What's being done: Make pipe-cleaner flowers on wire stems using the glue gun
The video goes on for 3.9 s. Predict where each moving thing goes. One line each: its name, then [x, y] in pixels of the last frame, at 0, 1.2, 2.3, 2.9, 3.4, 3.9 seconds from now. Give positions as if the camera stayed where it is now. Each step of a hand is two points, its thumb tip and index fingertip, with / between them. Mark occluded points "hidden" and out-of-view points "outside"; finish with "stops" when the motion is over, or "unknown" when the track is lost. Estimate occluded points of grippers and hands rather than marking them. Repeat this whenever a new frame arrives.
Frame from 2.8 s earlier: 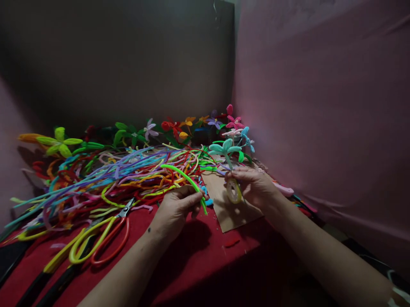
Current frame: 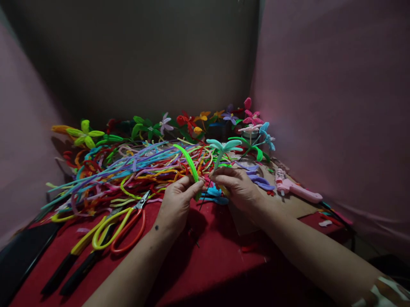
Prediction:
bright green pipe-cleaner leaf: [190, 162] [200, 167] [201, 168] [190, 160] [191, 158] [199, 157]
left hand: [206, 182]/[207, 182] [208, 184]/[208, 196] [212, 189]/[210, 202] [203, 178]/[205, 184] [205, 181]/[205, 183] [209, 185]/[207, 187]
right hand: [214, 180]/[213, 178] [210, 185]/[207, 180] [214, 186]/[211, 179] [212, 181]/[214, 179] [211, 184]/[211, 180] [208, 186]/[210, 185]

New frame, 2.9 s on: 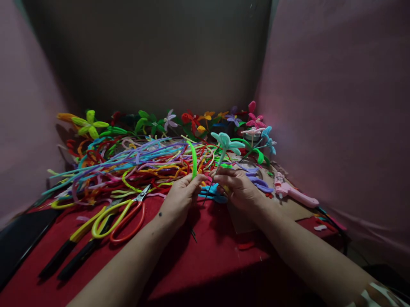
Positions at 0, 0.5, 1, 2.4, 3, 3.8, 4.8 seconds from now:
bright green pipe-cleaner leaf: [194, 157] [195, 154] [203, 154] [217, 157] stops
mint pipe-cleaner flower on wire stem: [226, 144] [224, 147] [221, 149] [232, 151] [227, 151] [226, 149] [230, 150]
left hand: [205, 175]/[207, 181] [207, 177]/[207, 180] [211, 181]/[209, 183] [214, 187]/[215, 192] stops
right hand: [214, 178]/[216, 176] [213, 181]/[213, 178] [210, 182]/[212, 181] [212, 181]/[215, 185] [213, 181]/[217, 187] [212, 183]/[213, 185] [212, 182]/[217, 183]

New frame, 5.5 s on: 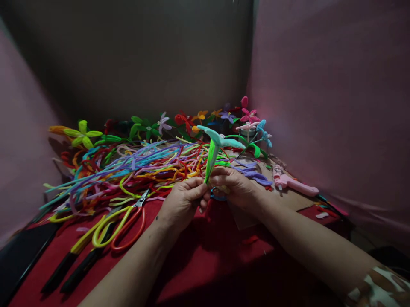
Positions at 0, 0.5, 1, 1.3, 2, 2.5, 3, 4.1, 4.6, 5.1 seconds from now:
bright green pipe-cleaner leaf: [211, 159] [222, 164] [224, 158] [228, 159] [222, 154] [208, 151] [208, 154] [224, 161] [223, 150] [213, 148]
mint pipe-cleaner flower on wire stem: [219, 141] [224, 146] [221, 139] [221, 140] [231, 142] [221, 143] [225, 141] [225, 142] [217, 137] [227, 140]
left hand: [211, 184]/[208, 191] [213, 192]/[210, 195] [210, 188]/[211, 183] [208, 183]/[210, 192] [214, 188]/[214, 190] [208, 181]/[207, 192] [210, 191]/[209, 203] [211, 185]/[209, 193] stops
right hand: [212, 183]/[208, 177] [211, 188]/[209, 187] [209, 178]/[211, 179] [208, 180]/[209, 181] [211, 183]/[215, 181] [206, 189]/[204, 179] [212, 189]/[206, 186] [208, 180]/[208, 178] [209, 183]/[203, 178] [210, 179]/[209, 178]

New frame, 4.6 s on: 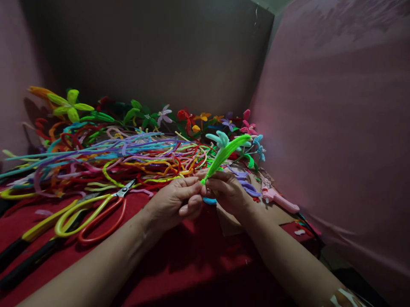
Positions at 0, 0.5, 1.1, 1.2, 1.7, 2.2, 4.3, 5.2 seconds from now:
bright green pipe-cleaner leaf: [225, 153] [215, 151] [210, 149] [211, 152] [215, 158] [226, 164] [210, 155] [200, 167]
mint pipe-cleaner flower on wire stem: [222, 141] [230, 146] [229, 144] [229, 145] [229, 147] [228, 143] [224, 140] [206, 148]
left hand: [205, 185]/[205, 195] [206, 187]/[205, 194] [206, 186]/[202, 198] [206, 188]/[202, 199] [203, 187]/[202, 196] [207, 187]/[206, 200] [202, 186]/[202, 191] [206, 184]/[200, 186]
right hand: [205, 184]/[200, 178] [206, 180]/[205, 179] [205, 182]/[202, 178] [205, 183]/[200, 178] [204, 180]/[202, 179] [207, 184]/[201, 181] [203, 183]/[199, 184] [198, 189]/[193, 194]

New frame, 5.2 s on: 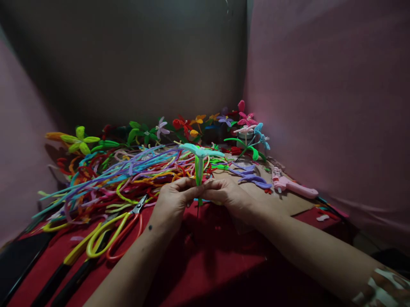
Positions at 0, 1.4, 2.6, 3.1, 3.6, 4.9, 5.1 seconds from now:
bright green pipe-cleaner leaf: [199, 172] [191, 165] [195, 165] [190, 162] [195, 173] [185, 167] [190, 168]
mint pipe-cleaner flower on wire stem: [201, 152] [192, 147] [176, 160] [174, 157] [179, 165] [182, 148] [176, 152]
left hand: [208, 187]/[203, 190] [206, 188]/[202, 194] [203, 203]/[201, 210] [202, 190]/[200, 192] [204, 198]/[195, 206] [204, 191]/[200, 195] [201, 193]/[196, 200]
right hand: [199, 194]/[197, 199] [197, 200]/[192, 203] [199, 214]/[196, 221] [198, 206]/[190, 200] [202, 210]/[195, 209] [198, 200]/[195, 208] [198, 209]/[199, 218]

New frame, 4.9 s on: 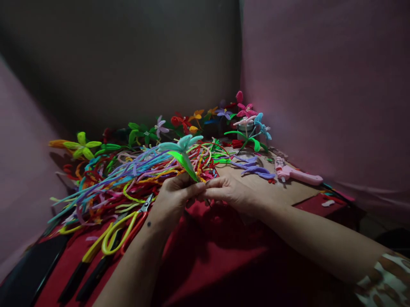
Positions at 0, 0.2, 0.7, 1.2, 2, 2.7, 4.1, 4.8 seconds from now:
bright green pipe-cleaner leaf: [186, 164] [191, 164] [198, 157] [184, 153] [184, 169] [191, 165] [177, 160] [203, 156]
mint pipe-cleaner flower on wire stem: [181, 145] [176, 149] [181, 145] [190, 141] [180, 147] [179, 147] [185, 144] [183, 142]
left hand: [206, 186]/[203, 189] [204, 188]/[200, 194] [203, 189]/[204, 198] [203, 189]/[201, 196] [203, 183]/[197, 195] [206, 182]/[201, 191] [203, 188]/[203, 173] [202, 187]/[200, 170]
right hand: [202, 195]/[199, 202] [202, 203]/[204, 212] [207, 199]/[200, 210] [204, 193]/[203, 204] [203, 188]/[204, 202] [202, 193]/[210, 203] [206, 205]/[203, 208] [202, 202]/[196, 204]

